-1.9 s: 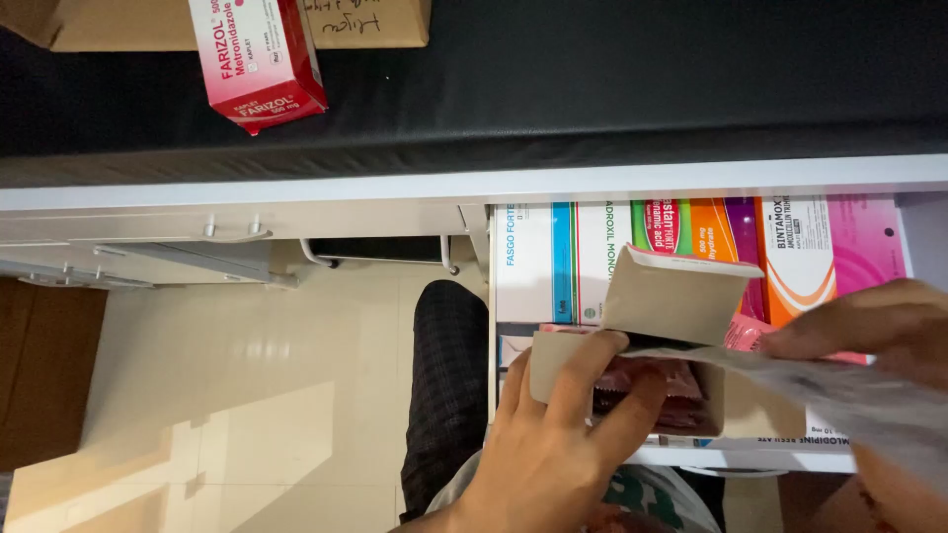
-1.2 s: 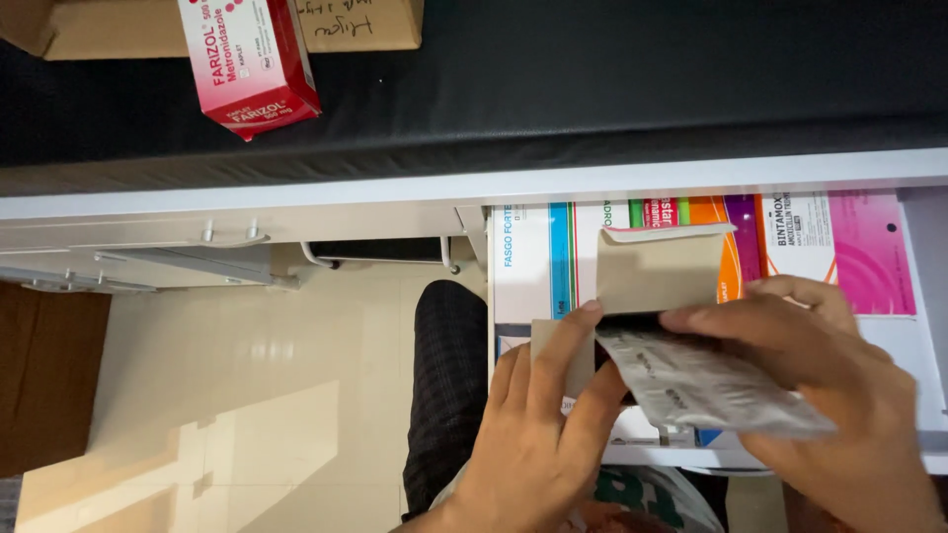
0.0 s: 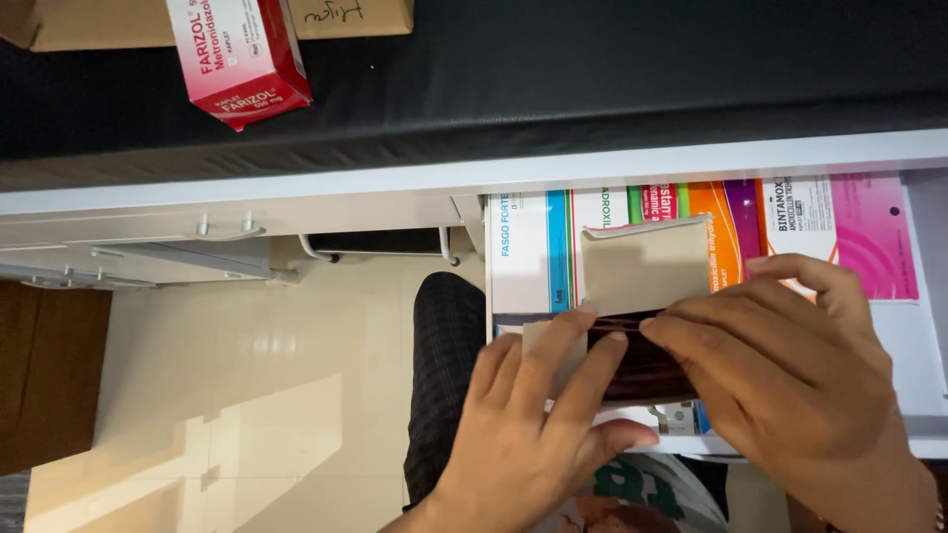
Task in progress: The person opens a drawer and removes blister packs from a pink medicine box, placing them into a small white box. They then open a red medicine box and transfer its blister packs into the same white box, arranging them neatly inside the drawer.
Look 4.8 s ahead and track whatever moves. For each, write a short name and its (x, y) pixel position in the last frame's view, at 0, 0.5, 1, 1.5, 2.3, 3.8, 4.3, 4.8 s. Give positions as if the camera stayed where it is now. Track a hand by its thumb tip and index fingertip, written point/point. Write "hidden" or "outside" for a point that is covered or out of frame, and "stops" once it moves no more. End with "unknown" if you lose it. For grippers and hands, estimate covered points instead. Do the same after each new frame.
pink Altran 500 medicine box: (646, 348) (617, 368) (619, 382) (625, 387) (639, 381) (648, 377) (638, 382) (648, 383)
pink and silver blister strip: (625, 324) (602, 349) (604, 366) (610, 366) (629, 382) hidden hidden hidden
pink and silver blister strip: (760, 317) (760, 317) (760, 317) (760, 317) (760, 317) (760, 317) (759, 319) (767, 346)
left hand: (658, 426)/(612, 336) (577, 381)/(570, 384) (574, 388)/(570, 365) (587, 403)/(590, 369) (605, 408)/(605, 371) (599, 396)/(603, 345) (579, 403)/(589, 354) (605, 384)/(598, 358)
right hand: (679, 346)/(662, 334) (651, 374)/(637, 359) (660, 434)/(641, 377) (669, 432)/(657, 389) (678, 432)/(660, 398) (803, 346)/(806, 316) (754, 353)/(778, 310) unknown

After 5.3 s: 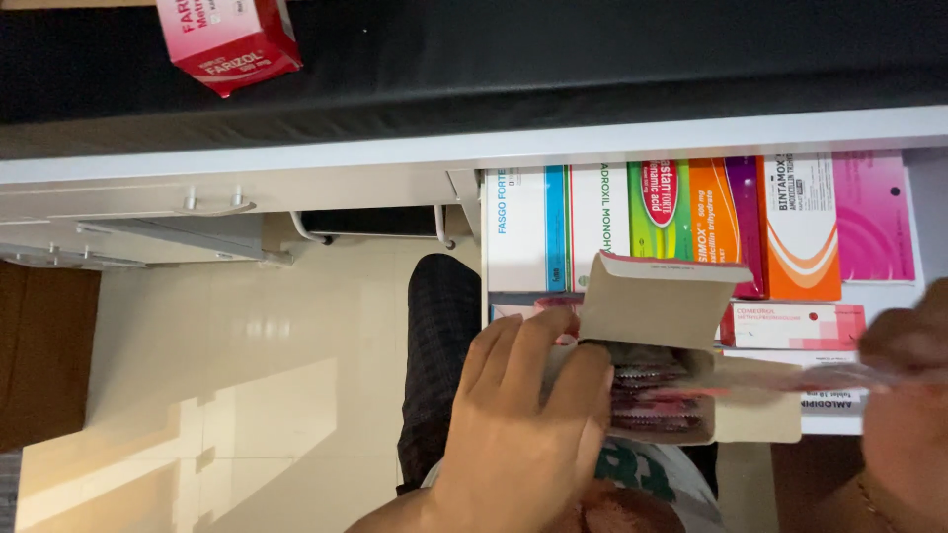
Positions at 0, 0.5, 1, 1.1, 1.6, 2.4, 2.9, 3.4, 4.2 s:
pink Altran 500 medicine box: (655, 378) (655, 372) (652, 364) (652, 364) (654, 363) (657, 364) (659, 365) (644, 359) (628, 334)
pink and silver blister strip: (785, 381) (767, 352) (762, 416) (760, 416) (753, 412) (606, 344) (623, 355) hidden hidden
left hand: (598, 383)/(599, 363) (609, 371)/(589, 371) (610, 367)/(586, 374) (611, 372)/(588, 369) (613, 371)/(598, 349) (602, 371)/(600, 339) (608, 379)/(610, 341) (588, 350)/(580, 337) (660, 390)/(640, 350)
right hand: (938, 384)/(892, 377) (920, 340)/(865, 334) (748, 399)/(777, 366) (763, 440)/(751, 382) (772, 405)/(769, 324) (728, 399)/(680, 351) (706, 380)/(677, 360) (782, 367)/(846, 317) (644, 395)/(653, 367)

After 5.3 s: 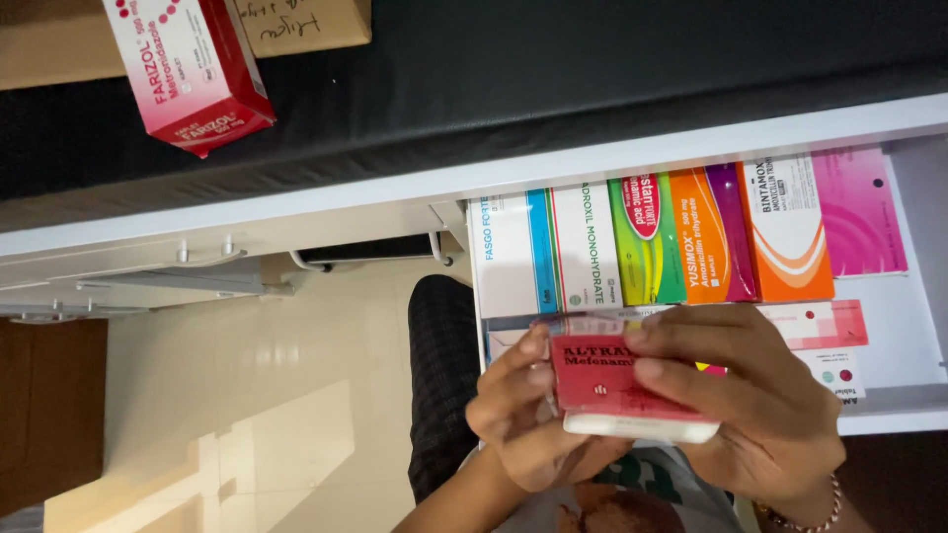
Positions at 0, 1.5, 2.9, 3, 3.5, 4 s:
pink Altran 500 medicine box: (625, 378) (625, 363) (621, 331) (622, 334) (618, 337) (468, 365)
left hand: (635, 421)/(582, 420) (633, 411)/(623, 386) (631, 379)/(618, 335) (632, 378)/(618, 338) (636, 401)/(618, 348) (489, 358)/(405, 404)
right hand: (643, 410)/(641, 369) (638, 424)/(628, 361) (673, 368)/(688, 270) (644, 369)/(643, 300) (656, 389)/(667, 317) (704, 444)/(703, 406)

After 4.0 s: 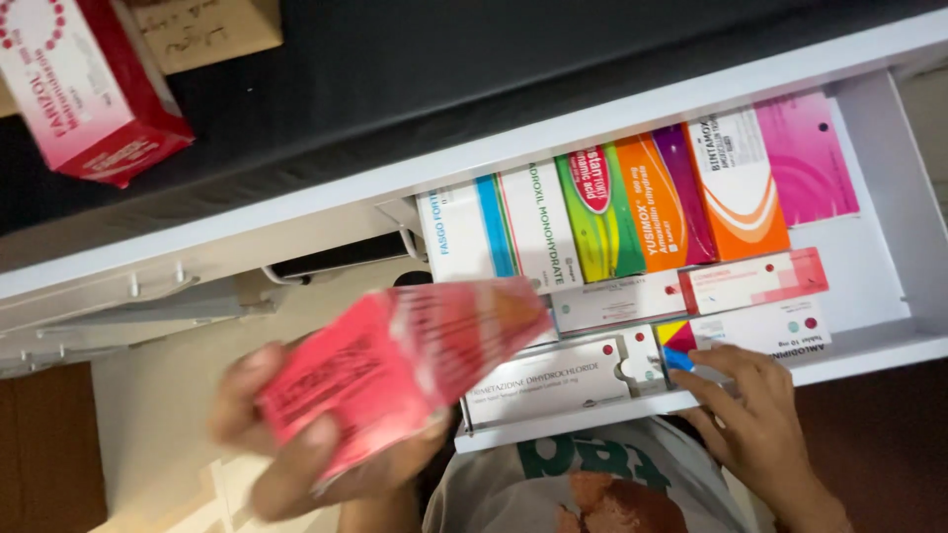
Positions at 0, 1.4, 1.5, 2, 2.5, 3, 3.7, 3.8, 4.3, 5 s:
pink Altran 500 medicine box: (397, 370) (331, 427) (341, 425) (407, 391) (413, 369) (500, 256) (659, 271) (651, 284) (641, 291) (624, 300)
white drawer full of large medicine boxes: (681, 264) (658, 152) (658, 149) (665, 142) (660, 155) stops
white drawer with small medicine boxes: hidden (649, 214) (649, 214) (649, 214) (646, 203) (650, 231) (663, 245) (651, 250) stops
left hand: (426, 359)/(322, 421) (228, 481)/(164, 465) (253, 485)/(190, 480) (414, 418)/(321, 431) (410, 391)/(319, 403) (510, 307)/(439, 256) (681, 274)/(704, 241) (676, 287)/(694, 261) (672, 287)/(691, 263) (563, 312)/(603, 284)
right hand: (682, 412)/(677, 375) (619, 160)/(645, 183) (619, 159)/(644, 176) (619, 151)/(641, 159) (554, 268)/(570, 234) (578, 324)/(589, 302) (580, 344)/(595, 324) stops

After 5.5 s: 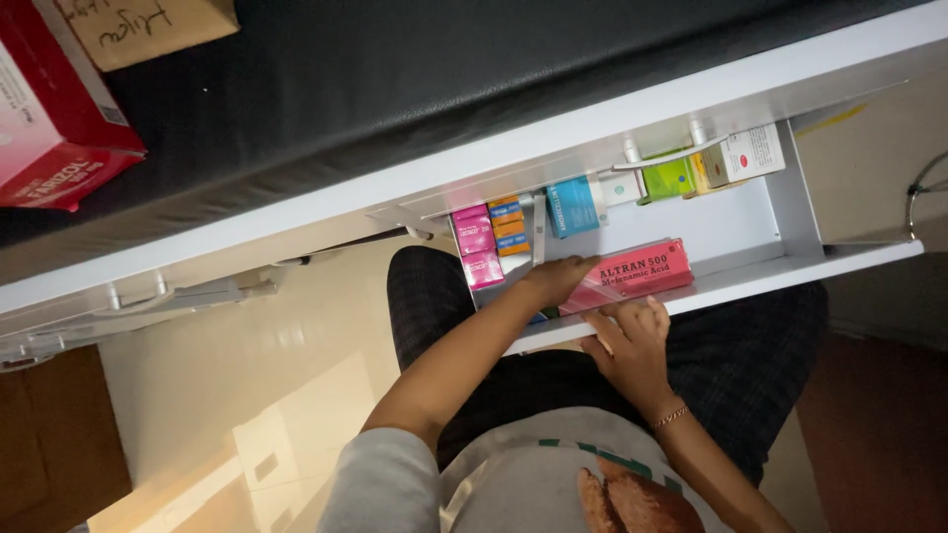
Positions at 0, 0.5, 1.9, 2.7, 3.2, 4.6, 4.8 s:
thin white box: (539, 228) (535, 223) (649, 205) (630, 189) hidden hidden hidden
left hand: (563, 288)/(600, 260) (554, 263)/(555, 264) (642, 234)/(656, 207) (618, 215)/(623, 163) (617, 202)/(607, 164) (618, 215)/(609, 169) (612, 237)/(601, 175)

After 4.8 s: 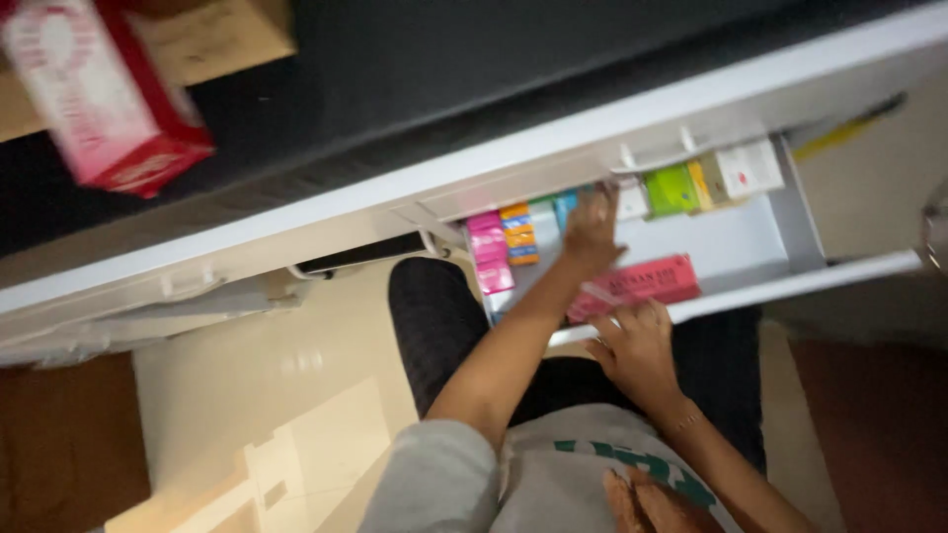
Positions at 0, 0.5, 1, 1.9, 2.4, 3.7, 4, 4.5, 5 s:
red and white Farizol box: (107, 92) (107, 92) (72, 78) (459, 317) (551, 335) (513, 351) (465, 331) (422, 333) (476, 363)
bunch of red and gold blister strips: hidden hidden hidden (533, 309) (631, 352) (632, 311) (639, 281) (650, 205) (621, 199)
left hand: (624, 249)/(613, 189) (558, 322)/(557, 284) (156, 85)/(20, 99) (382, 381)/(348, 352) (473, 355)/(459, 330) (458, 415)/(459, 393) (412, 401)/(396, 379) (363, 408)/(336, 388) (411, 420)/(391, 393)
right hand: (584, 343)/(592, 319) (594, 360)/(596, 331) (572, 348)/(580, 325) (738, 351)/(701, 272) (667, 425)/(686, 390) (632, 322)/(617, 296) (685, 273)/(674, 255) (695, 193)/(693, 183) (662, 185)/(686, 159)

